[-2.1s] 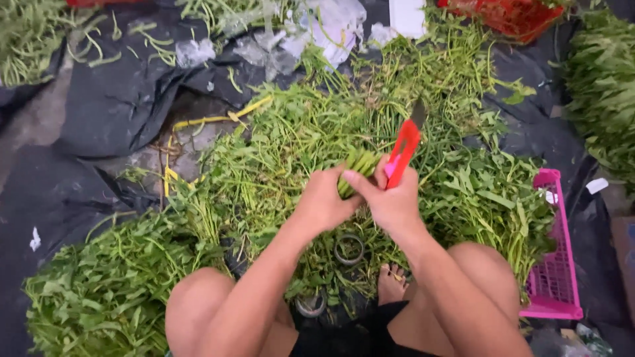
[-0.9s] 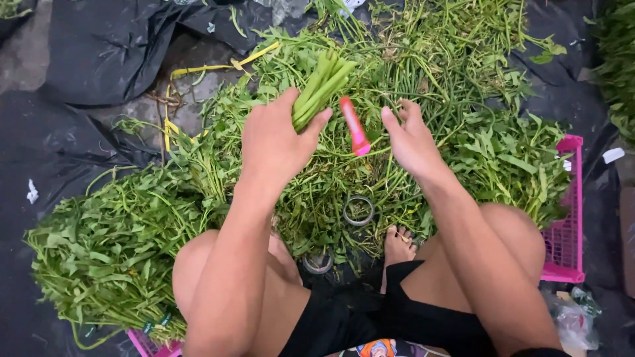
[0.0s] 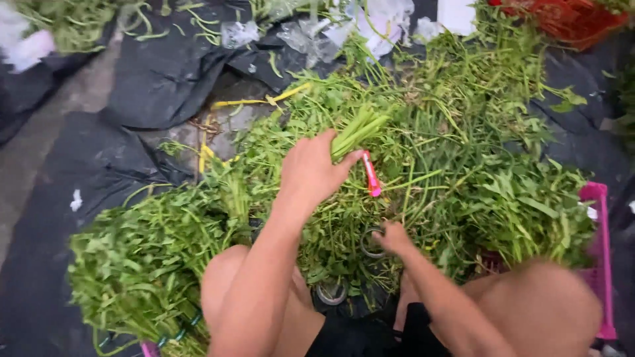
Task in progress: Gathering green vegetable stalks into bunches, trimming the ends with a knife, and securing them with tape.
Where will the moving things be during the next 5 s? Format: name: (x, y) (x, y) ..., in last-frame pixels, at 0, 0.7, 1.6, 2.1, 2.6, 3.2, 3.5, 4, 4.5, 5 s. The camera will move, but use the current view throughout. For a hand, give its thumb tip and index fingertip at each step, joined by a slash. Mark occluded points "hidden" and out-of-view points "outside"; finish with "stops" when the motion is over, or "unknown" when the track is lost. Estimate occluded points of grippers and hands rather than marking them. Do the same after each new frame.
bunch of green vegetable stalks: (352, 137) (357, 143) (342, 134) (324, 126) (277, 111) (282, 117) (282, 115) (353, 144) (353, 153) (311, 132)
left hand: (359, 155)/(332, 142) (361, 163)/(338, 147) (351, 142)/(339, 143) (356, 131)/(348, 133) (306, 105)/(309, 117) (310, 116)/(307, 141) (314, 111)/(307, 127) (364, 150)/(368, 166) (380, 169)/(369, 162) (334, 133)/(328, 151)
right hand: (373, 234)/(381, 229) (382, 220)/(388, 212) (408, 148)/(426, 140) (338, 190)/(341, 168) (374, 172)/(370, 175) (400, 196)/(392, 185) (408, 155)/(403, 147) (380, 170)/(383, 157) (397, 146)/(391, 137) (346, 189)/(357, 181)

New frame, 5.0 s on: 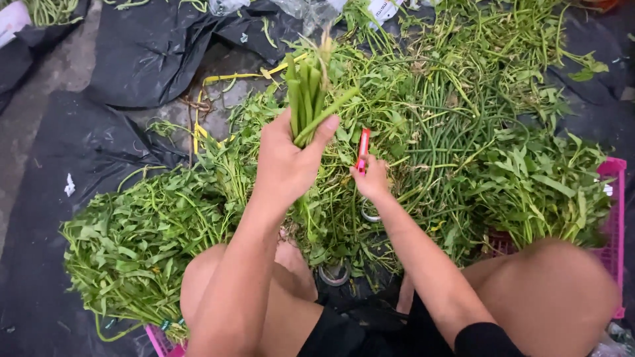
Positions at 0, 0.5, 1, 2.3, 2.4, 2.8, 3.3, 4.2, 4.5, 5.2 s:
bunch of green vegetable stalks: (306, 111) (315, 117) (329, 123) (344, 125) (344, 126) (348, 119) (339, 121) (351, 130) (354, 141) (347, 147)
red utility knife: (363, 150) (360, 164) (401, 117) (435, 152) (437, 153) (433, 140) (457, 142) (445, 161) (492, 141) (485, 130)
left hand: (333, 111)/(327, 133) (342, 122)/(328, 145) (360, 136)/(341, 151) (366, 136)/(360, 168) (368, 134)/(353, 170) (372, 127)/(360, 161) (359, 131)/(366, 156) (371, 142)/(381, 169) (378, 157)/(372, 180) (376, 166)/(370, 168)
right hand: (349, 168)/(360, 159) (357, 184)/(363, 174) (415, 134)/(409, 127) (451, 168)/(441, 143) (453, 168)/(443, 145) (448, 154)/(450, 135) (486, 158)/(456, 143) (461, 178)/(446, 154) (501, 163)/(479, 140) (496, 140)/(479, 141)

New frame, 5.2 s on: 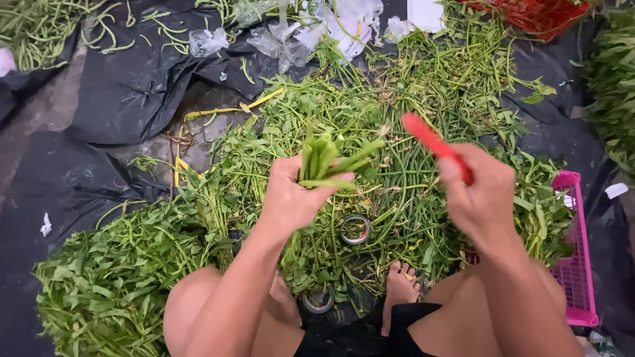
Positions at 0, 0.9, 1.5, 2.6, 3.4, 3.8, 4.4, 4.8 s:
bunch of green vegetable stalks: (319, 164) (337, 182) (330, 179) (298, 151) (354, 179) (367, 179) (382, 170) (320, 137)
red utility knife: (434, 144) (410, 165) (430, 145) (367, 189) stops
left hand: (346, 179)/(341, 182) (340, 174)/(331, 164) (329, 170)/(325, 162) (322, 139)/(326, 158) (361, 199)/(363, 191) (361, 198)/(371, 187) (375, 206)/(377, 187) (308, 166)/(320, 152)
right hand: (448, 153)/(436, 154) (438, 174)/(422, 175) (433, 157)/(440, 154) (327, 209)/(328, 175) (369, 189)/(371, 129) (348, 193)/(354, 149) (358, 162)/(356, 166) (319, 169)/(318, 139)

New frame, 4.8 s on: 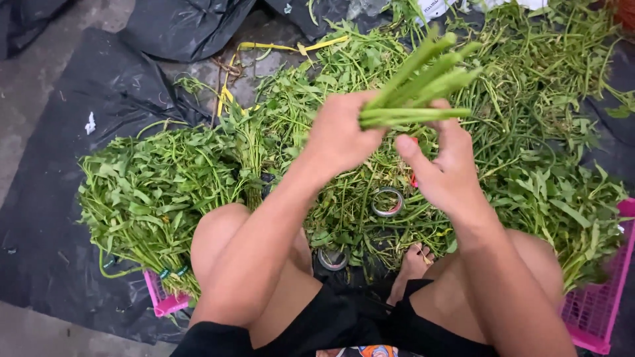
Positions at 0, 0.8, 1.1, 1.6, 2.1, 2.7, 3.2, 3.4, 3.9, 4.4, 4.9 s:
bunch of green vegetable stalks: (402, 97) (326, 110) (337, 121) (370, 101) (367, 66) (376, 87) (373, 93) (366, 96) (351, 100) (384, 103) (387, 94)
green printed tape roll: (387, 201) (387, 201) (374, 203) (387, 178) (453, 65) (463, 102) (462, 119) (463, 124) (448, 134) (477, 137) (483, 116)
left hand: (378, 127)/(396, 114) (306, 135)/(305, 136) (318, 151)/(315, 145) (361, 123)/(350, 131) (410, 50)/(387, 78) (428, 115)/(405, 92) (415, 128)/(401, 104) (414, 136)/(406, 110) (391, 137)/(389, 118) (416, 124)/(422, 107) (422, 95)/(426, 90)
right hand: (402, 131)/(406, 98) (370, 231)/(380, 212) (348, 208)/(362, 206) (388, 157)/(384, 166) (423, 113)/(425, 110) (437, 165)/(478, 121) (465, 145)/(481, 111) (456, 156)/(473, 124) (449, 167)/(461, 146) (472, 164)/(496, 163) (492, 127)/(513, 101)

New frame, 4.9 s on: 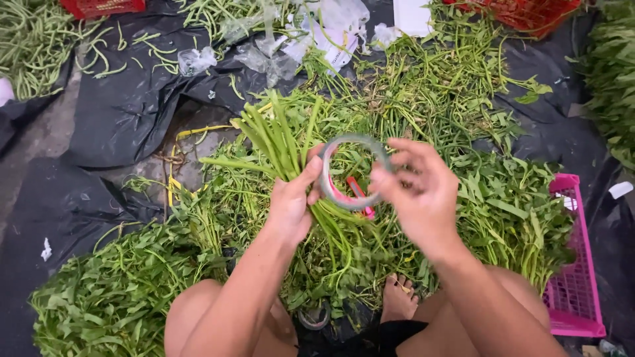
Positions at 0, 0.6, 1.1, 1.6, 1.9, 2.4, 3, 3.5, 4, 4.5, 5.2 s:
bunch of green vegetable stalks: (290, 162) (297, 161) (298, 167) (290, 160) (308, 169) (307, 172) (319, 178) (303, 168) (315, 183) (317, 184) (305, 172)
green printed tape roll: (354, 172) (357, 153) (339, 179) (347, 171) (345, 189) (335, 198) (342, 208) (333, 199) (329, 195) (330, 196) (327, 201)
left hand: (317, 156)/(326, 147) (339, 177)/(332, 152) (338, 171)/(330, 170) (333, 167)/(325, 169) (338, 186)/(329, 176) (329, 181)/(320, 188) (335, 184)/(313, 203) (324, 173)/(311, 189) (319, 167)/(316, 178) (321, 169)/(317, 175) (307, 166)/(298, 193)
right hand: (379, 171)/(388, 145) (382, 157)/(378, 152) (357, 193)/(364, 163) (362, 187)/(368, 175) (356, 198)/(359, 188) (349, 209)/(346, 191) (351, 212)/(353, 199) (350, 197)/(350, 183) (366, 181)/(359, 176) (367, 174)/(360, 174) (374, 178)/(354, 179)

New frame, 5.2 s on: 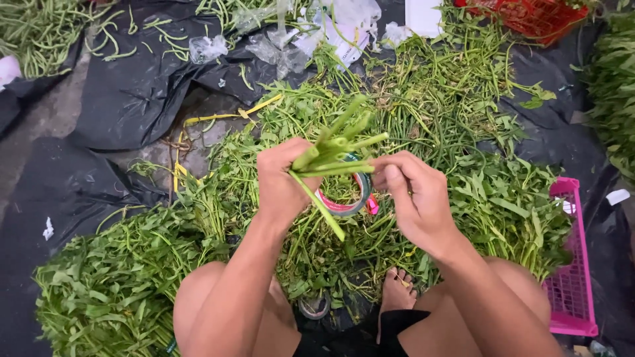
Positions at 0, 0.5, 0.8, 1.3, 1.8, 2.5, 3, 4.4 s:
bunch of green vegetable stalks: (322, 157) (319, 154) (325, 155) (355, 169) (331, 147) (332, 147) (332, 150) (318, 143)
green printed tape roll: (343, 185) (344, 186) (348, 185) (361, 173) (362, 164) (360, 162) (360, 164) (359, 168)
left hand: (325, 151)/(315, 177) (336, 169)/(335, 152) (323, 161)/(310, 167) (374, 197)/(356, 181) (348, 176)/(349, 169) (350, 176)/(347, 174) (349, 179)/(347, 173) (341, 174)/(337, 169)
right hand: (390, 165)/(369, 166) (373, 180)/(366, 173) (380, 173)/(372, 177) (398, 163)/(391, 159) (393, 155)/(388, 158) (388, 156)/(380, 158) (390, 158)/(383, 162) (403, 147)/(394, 150)

